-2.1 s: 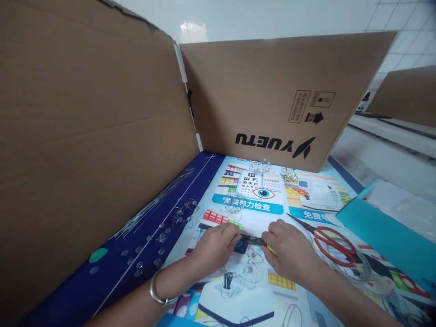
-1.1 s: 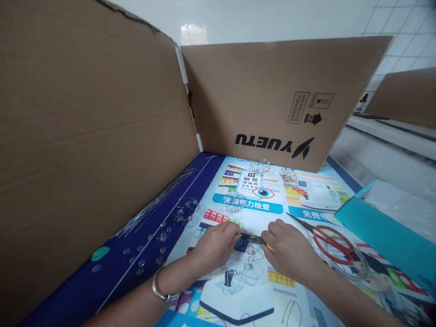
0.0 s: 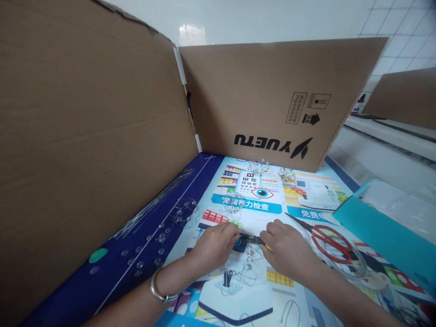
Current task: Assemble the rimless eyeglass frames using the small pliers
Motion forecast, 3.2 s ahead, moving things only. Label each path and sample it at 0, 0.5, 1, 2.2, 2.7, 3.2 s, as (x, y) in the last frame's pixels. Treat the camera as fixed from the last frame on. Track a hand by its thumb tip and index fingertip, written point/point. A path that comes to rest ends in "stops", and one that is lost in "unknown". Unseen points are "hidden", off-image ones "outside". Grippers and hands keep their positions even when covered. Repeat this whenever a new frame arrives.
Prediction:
yellow-handled small pliers: (261, 241) (266, 231) (268, 228) stops
right hand: (265, 246)/(266, 244) (267, 236)/(268, 233) (270, 233)/(270, 229) (268, 232)/(270, 229) (268, 232)/(268, 227) (266, 233)/(266, 223)

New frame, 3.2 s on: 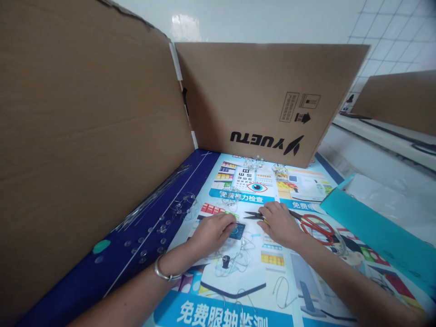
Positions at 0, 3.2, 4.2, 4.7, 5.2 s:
right hand: (261, 222)/(261, 213) outside/(361, 297) (296, 313)/(281, 298) (279, 286)/(271, 282) (252, 321)/(239, 309)

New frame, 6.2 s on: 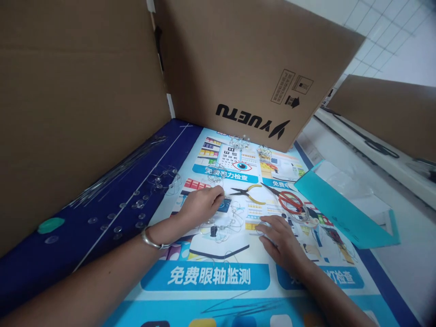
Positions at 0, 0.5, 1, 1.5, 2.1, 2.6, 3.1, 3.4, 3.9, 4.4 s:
thin metal eyeglass frame piece: (225, 194) (225, 195) (225, 194) (226, 197) (218, 189) (214, 185) (214, 185) (215, 185) (226, 196) (225, 193)
left hand: (221, 197)/(221, 197) (221, 197)/(221, 197) (221, 196)/(223, 198) (222, 196)/(224, 200) (214, 182)/(215, 187) (210, 175)/(211, 181) (210, 175)/(210, 181) (213, 178)/(213, 184) (224, 195)/(225, 198) (222, 195)/(222, 197)
right hand: (265, 238)/(257, 228) (269, 236)/(264, 224) (224, 277)/(218, 270) (232, 202)/(231, 200) (228, 200)/(228, 204) (228, 199)/(227, 202) (227, 200)/(226, 203) (227, 200)/(226, 203) (227, 200)/(227, 205) (231, 194)/(228, 197)

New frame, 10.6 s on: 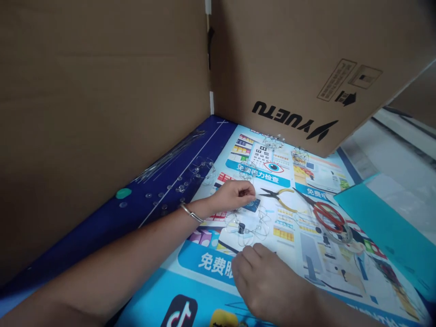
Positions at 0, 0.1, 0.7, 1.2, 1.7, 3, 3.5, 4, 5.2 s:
yellow-handled small pliers: (279, 195) (279, 195) (279, 195) (279, 195) (279, 195) (281, 198) (278, 194) (288, 192) (283, 210)
thin metal eyeglass frame piece: (256, 196) (256, 196) (257, 195) (257, 189) (254, 186) (263, 192) (261, 187) (263, 182) (269, 192)
left hand: (255, 198)/(253, 199) (255, 198)/(253, 199) (254, 197)/(253, 199) (254, 191)/(255, 192) (252, 186)/(252, 189) (267, 190)/(259, 190) (261, 185)/(256, 189) (262, 188)/(258, 188) (267, 194)/(267, 196)
right hand: (243, 281)/(241, 276) (238, 281)/(239, 279) (237, 277)/(243, 274) (280, 237)/(279, 239) (278, 229)/(281, 231) (291, 206)/(288, 198) (285, 200)/(281, 192) (294, 197)/(287, 190) (279, 210)/(284, 219)

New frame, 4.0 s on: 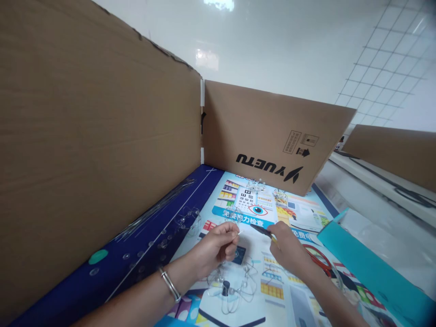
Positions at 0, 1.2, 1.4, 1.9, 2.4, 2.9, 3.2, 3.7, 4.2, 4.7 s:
yellow-handled small pliers: (270, 234) (267, 257) (265, 260) (267, 258) (267, 259) (265, 259) (267, 260) (267, 257) stops
thin metal eyeglass frame piece: (240, 229) (247, 238) (240, 239) (244, 249) (243, 246) (242, 246) (243, 247) (237, 236) (236, 237) (235, 244)
left hand: (239, 235)/(236, 235) (245, 241)/(246, 242) (239, 231)/(241, 237) (235, 250)/(238, 252) (241, 244)/(243, 248) (238, 247)/(238, 253) (240, 249)/(241, 253) (234, 236)/(235, 240) (231, 237)/(234, 240) (228, 245)/(237, 248)
right hand: (274, 240)/(268, 233) (260, 257)/(267, 267) (261, 260)/(265, 264) (265, 262)/(268, 258) (263, 262)/(267, 261) (262, 261)/(267, 262) (263, 261)/(266, 261) (265, 259)/(268, 257) (267, 257)/(268, 250) (268, 257)/(267, 251)

